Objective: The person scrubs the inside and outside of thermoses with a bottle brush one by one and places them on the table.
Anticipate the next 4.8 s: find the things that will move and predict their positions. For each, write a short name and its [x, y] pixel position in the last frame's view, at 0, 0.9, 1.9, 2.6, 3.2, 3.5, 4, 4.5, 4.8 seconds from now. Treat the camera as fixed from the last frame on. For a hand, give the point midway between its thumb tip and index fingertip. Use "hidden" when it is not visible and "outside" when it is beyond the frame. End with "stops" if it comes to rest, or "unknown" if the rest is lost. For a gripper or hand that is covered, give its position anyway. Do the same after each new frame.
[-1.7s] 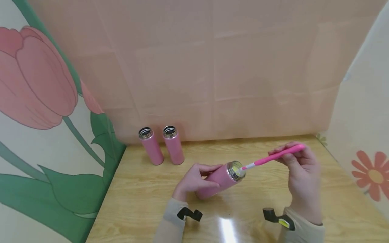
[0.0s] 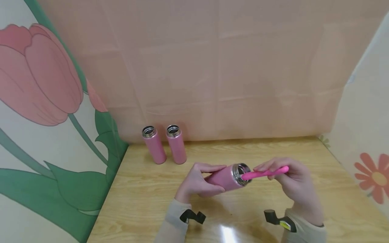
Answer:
pink thermos: [227, 178] [221, 165] [217, 170] [215, 172] [211, 171] [211, 170] [208, 169] [201, 166] [204, 164]
pink-handled bottle brush with yellow sponge: [250, 175] [240, 157] [253, 159] [260, 159] [264, 158] [266, 158] [270, 156] [280, 148] [286, 144]
left hand: [232, 178] [227, 166] [222, 170] [221, 172] [220, 172] [219, 171] [216, 170] [209, 168] [211, 166]
right hand: [276, 171] [260, 149] [286, 148] [298, 147] [304, 147] [307, 147] [311, 147] unknown

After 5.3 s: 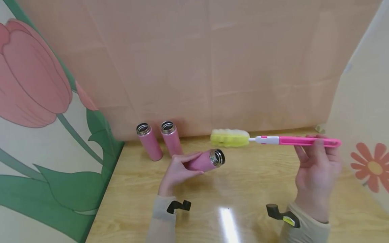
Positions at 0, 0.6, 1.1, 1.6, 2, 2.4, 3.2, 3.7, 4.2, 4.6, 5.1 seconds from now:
pink thermos: [204, 161] [206, 163] [206, 163] [207, 162] [205, 160] [205, 159] [201, 156] stops
pink-handled bottle brush with yellow sponge: [276, 140] [268, 145] [265, 144] [267, 142] [270, 142] [269, 142] [265, 147] [266, 152] [270, 157] [271, 156] [267, 154]
right hand: [325, 136] [312, 136] [308, 137] [309, 136] [311, 137] [311, 138] [300, 142] [301, 148] [307, 151] [311, 149] [310, 145]

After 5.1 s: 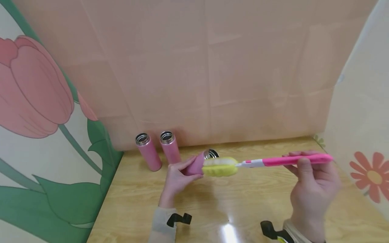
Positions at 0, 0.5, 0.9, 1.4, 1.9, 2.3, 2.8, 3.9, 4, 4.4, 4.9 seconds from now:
pink-handled bottle brush with yellow sponge: [264, 163] [265, 153] [267, 149] [258, 146] [254, 146] [254, 146] [250, 151] [245, 165] [244, 166] stops
left hand: [207, 166] [207, 167] [208, 162] [205, 156] [206, 156] [207, 157] [205, 156] [201, 154] stops
right hand: [307, 153] [310, 149] [314, 147] [299, 144] [292, 143] [293, 143] [287, 144] [275, 148] [274, 148] [271, 150] [273, 149]

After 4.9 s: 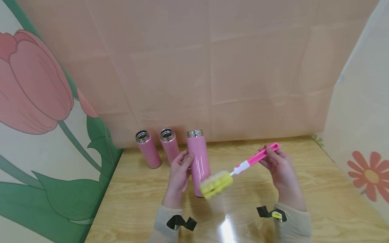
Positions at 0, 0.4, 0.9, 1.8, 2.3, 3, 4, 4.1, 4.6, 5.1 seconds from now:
pink thermos: [199, 164] [203, 164] [205, 166] [207, 169] [204, 165] [199, 162] [200, 162] [201, 162] [205, 167] [207, 169]
pink-handled bottle brush with yellow sponge: [243, 167] [251, 152] [249, 147] [249, 146] [246, 152] [242, 166] [243, 166] [243, 166] [247, 153] [251, 144]
left hand: [201, 152] [204, 152] [203, 151] [210, 155] [206, 153] [202, 151] [202, 150] [202, 150] [205, 152] [210, 155]
right hand: [273, 148] [287, 144] [288, 143] [286, 143] [281, 144] [271, 148] [272, 147] [272, 147] [282, 144] [290, 143]

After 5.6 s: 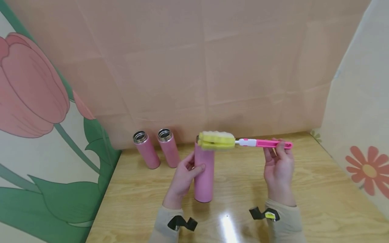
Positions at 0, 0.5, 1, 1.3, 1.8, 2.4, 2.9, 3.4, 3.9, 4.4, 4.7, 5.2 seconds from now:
pink thermos: [204, 169] [204, 169] [204, 167] [204, 165] [200, 162] [198, 160] [199, 161] [198, 161] [197, 161] [204, 167] stops
pink-handled bottle brush with yellow sponge: [249, 142] [250, 143] [247, 146] [245, 150] [242, 160] [242, 169] [242, 172] [242, 171] [241, 169] [245, 156] [246, 150] [251, 146]
left hand: [210, 156] [208, 155] [205, 152] [204, 152] [200, 150] [198, 148] [198, 149] [198, 149] [197, 150] [204, 154] [208, 156] [211, 159]
right hand: [288, 140] [287, 140] [284, 140] [282, 141] [274, 143] [269, 145] [267, 147] [268, 145] [268, 145] [277, 142] [282, 141] [289, 141]

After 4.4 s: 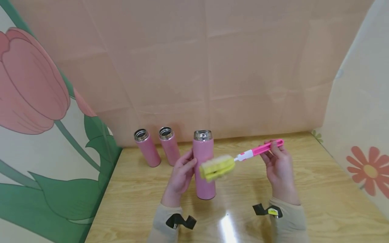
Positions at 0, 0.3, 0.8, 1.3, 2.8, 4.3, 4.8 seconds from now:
pink-handled bottle brush with yellow sponge: [246, 155] [247, 149] [252, 145] [254, 144] [243, 161] [248, 151] [247, 147]
left hand: [204, 153] [209, 155] [211, 157] [211, 157] [201, 149] [200, 149] [208, 153]
right hand: [278, 141] [283, 140] [290, 141] [294, 141] [274, 144] [284, 141] [286, 141]

